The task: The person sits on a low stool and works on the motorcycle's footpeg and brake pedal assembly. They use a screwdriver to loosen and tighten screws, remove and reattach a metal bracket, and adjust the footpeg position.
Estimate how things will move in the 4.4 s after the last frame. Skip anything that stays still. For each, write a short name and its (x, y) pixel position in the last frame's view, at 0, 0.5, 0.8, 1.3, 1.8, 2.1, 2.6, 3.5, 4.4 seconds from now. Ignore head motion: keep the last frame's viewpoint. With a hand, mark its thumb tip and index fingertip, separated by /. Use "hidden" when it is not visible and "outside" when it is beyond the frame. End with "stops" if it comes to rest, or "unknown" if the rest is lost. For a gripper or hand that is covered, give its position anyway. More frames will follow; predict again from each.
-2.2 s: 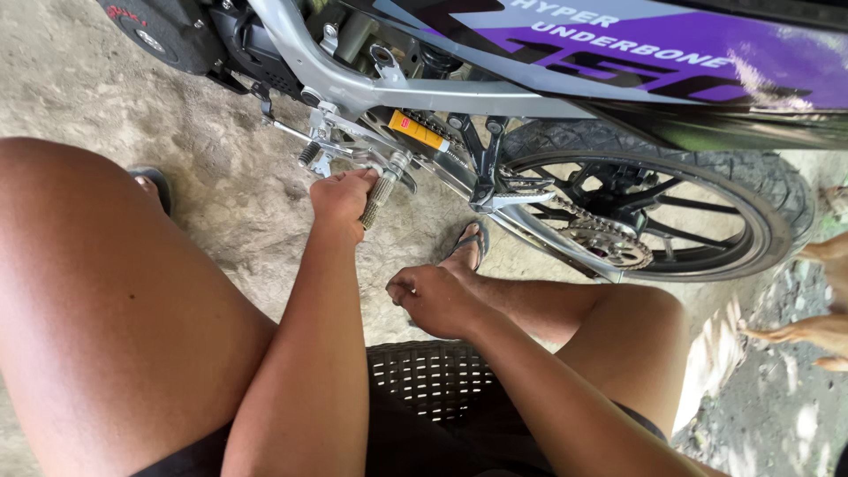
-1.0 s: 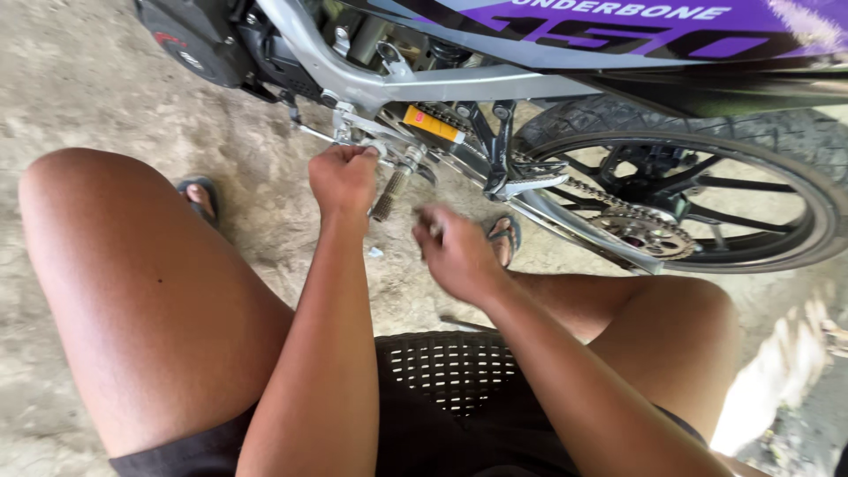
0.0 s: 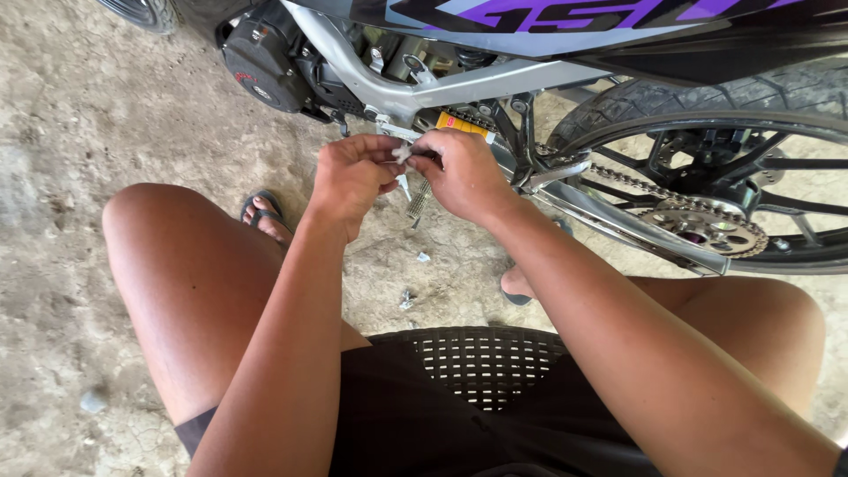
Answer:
small gray piece of sandpaper: (403, 154) hidden hidden hidden hidden hidden (453, 141) (456, 157) hidden
left hand: (394, 171)/(400, 147) (359, 134)/(361, 123) (373, 123)/(374, 115) (375, 139)/(378, 132) (396, 155)/(400, 157) (391, 156)/(398, 160) (386, 153)/(389, 157) (389, 159)/(383, 162) (391, 159)/(397, 162)
right hand: (409, 161)/(414, 153) (445, 166)/(455, 164) (436, 144)/(445, 145) (448, 149)/(447, 152) (438, 135)/(445, 137) (454, 156)/(460, 164) (450, 145)/(464, 141) (465, 166)/(458, 154) (453, 163)/(447, 151)

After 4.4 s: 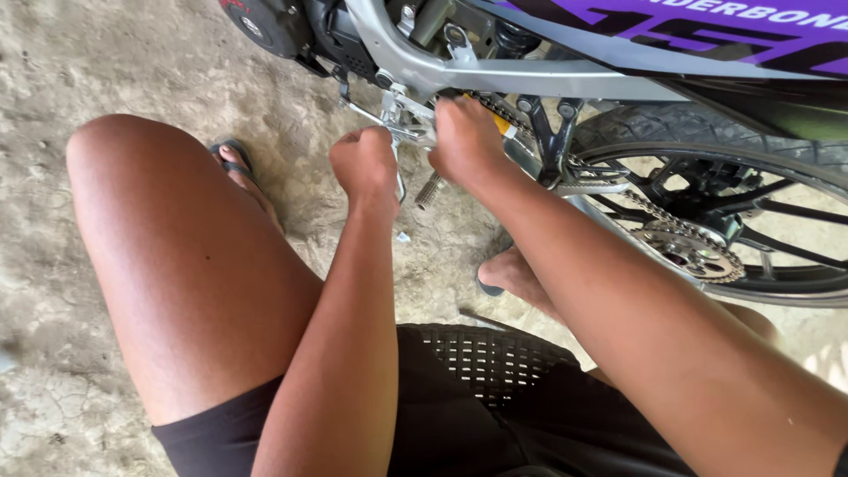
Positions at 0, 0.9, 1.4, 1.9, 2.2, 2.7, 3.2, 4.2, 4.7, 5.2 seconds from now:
left hand: (381, 134)/(386, 137) (424, 154)/(425, 170) (423, 153)/(430, 164) (429, 136)/(437, 158) (423, 151)/(431, 161) (427, 147)/(434, 159) (427, 147)/(433, 159) (424, 155)/(431, 168) (429, 158)/(433, 167) (440, 152)/(445, 165)
right hand: (447, 145)/(443, 131) (450, 139)/(452, 129) (429, 127)/(425, 112) (390, 112)/(387, 108) (392, 120)/(386, 114) (384, 115)/(382, 114) (385, 115)/(383, 116) (410, 134)/(406, 125) (394, 132)/(391, 124) (396, 123)/(394, 118)

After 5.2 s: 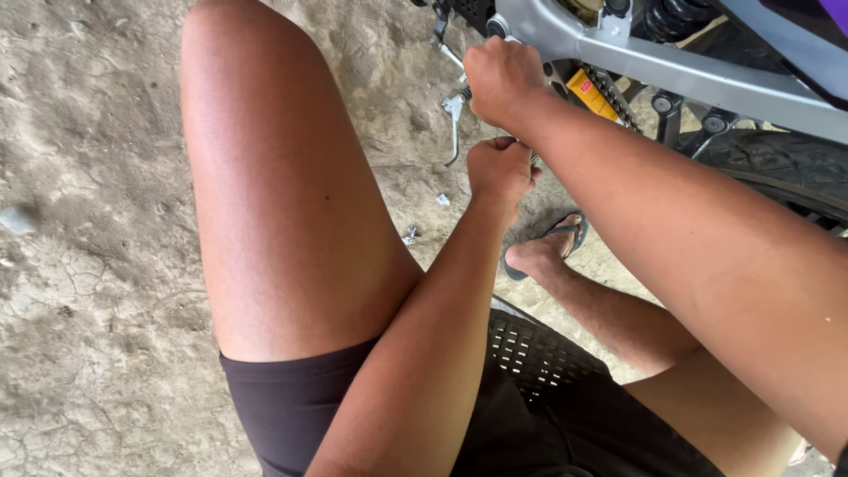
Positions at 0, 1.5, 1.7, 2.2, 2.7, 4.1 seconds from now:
left hand: (531, 139)/(532, 154) (521, 135)/(525, 149) (524, 134)/(525, 150) (519, 134)/(519, 149) (523, 140)/(527, 155) (547, 335)/(532, 332)
right hand: (487, 88)/(485, 81) (486, 93)/(483, 84) (479, 85)/(474, 77) (472, 82)/(469, 71) (467, 91)/(463, 79) (559, 301)/(546, 293)

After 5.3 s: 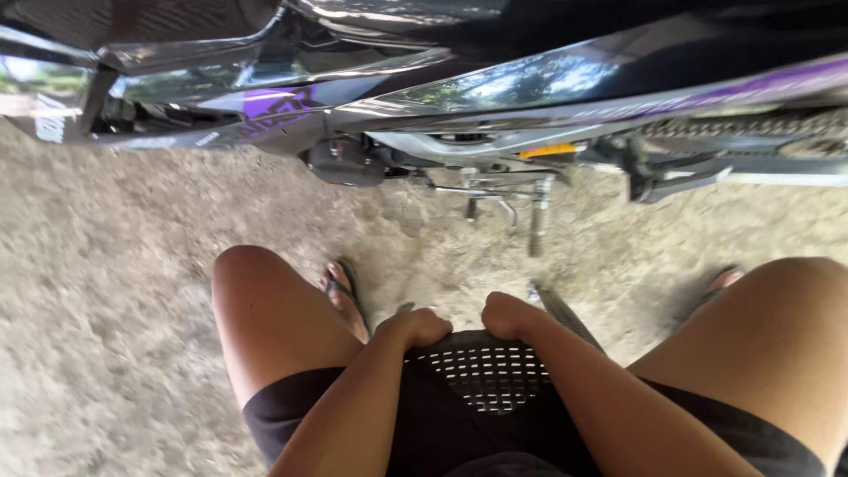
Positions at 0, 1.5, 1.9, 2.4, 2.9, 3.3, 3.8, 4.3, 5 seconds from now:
small gray piece of sandpaper: hidden (456, 226) (468, 244) (469, 259) (479, 229) (513, 207) (505, 209) hidden hidden
dark woven plastic stool: (482, 371) (446, 407) stops
left hand: (445, 330)/(441, 340) (450, 238)/(447, 209) (454, 246)/(453, 214) (459, 267)/(466, 242) (455, 248)/(459, 244) (413, 245)/(425, 240) (416, 249)/(426, 244) stops
right hand: (491, 323)/(497, 327) (494, 242)/(483, 219) (470, 261)/(471, 239) (475, 270)/(477, 255) (488, 237)/(485, 232) (512, 212)/(519, 203) (507, 215)/(509, 207) (515, 217)/(523, 207) (497, 211)/(502, 215)

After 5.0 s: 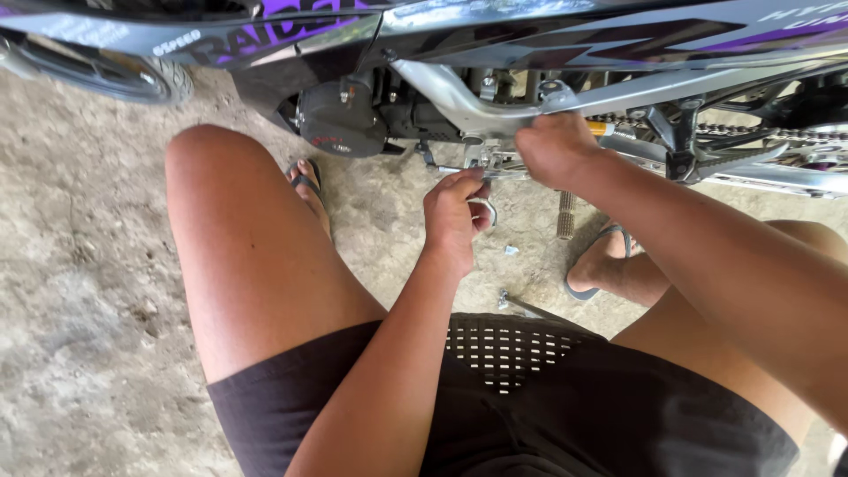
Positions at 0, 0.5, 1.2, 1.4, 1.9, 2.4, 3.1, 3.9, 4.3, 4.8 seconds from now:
left hand: (476, 181)/(482, 172) (489, 177)/(495, 168) (490, 179)/(496, 172) (477, 177)/(482, 168) (473, 177)/(478, 170) (452, 172)/(456, 168) (456, 171)/(458, 168) (457, 181)/(461, 175) stops
right hand: (546, 157)/(549, 162) (545, 154)/(544, 155) (535, 164)/(534, 159) (573, 170)/(577, 168) (556, 165)/(558, 161) (543, 165)/(544, 164) (574, 166)/(575, 163) (525, 158)/(524, 158) (565, 163)/(564, 163) (566, 160)/(574, 161)

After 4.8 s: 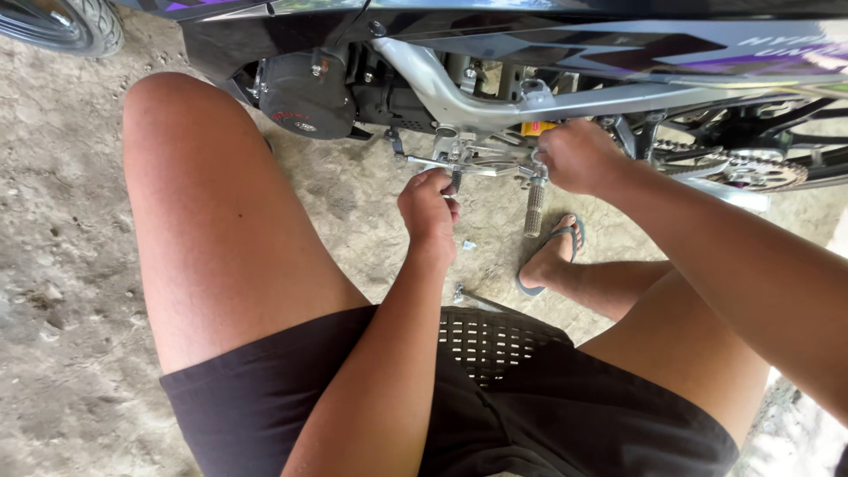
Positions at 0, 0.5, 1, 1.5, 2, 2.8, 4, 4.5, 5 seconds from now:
small gray piece of sandpaper: hidden (542, 148) (523, 141) hidden hidden hidden hidden hidden hidden
left hand: (445, 176)/(446, 173) (447, 174)/(449, 173) (451, 179)/(453, 171) (451, 179)/(454, 175) (447, 181)/(449, 175) (456, 179)/(459, 173) (458, 183)/(461, 178) (449, 189)/(450, 183) (458, 188)/(459, 183)
right hand: (543, 161)/(550, 163) (547, 151)/(549, 151) (526, 145)/(527, 144) (521, 154)/(517, 153) (512, 158)/(508, 154) (510, 166)/(517, 155) (524, 157)/(519, 162) (542, 163)/(536, 166) (553, 166)/(549, 170)

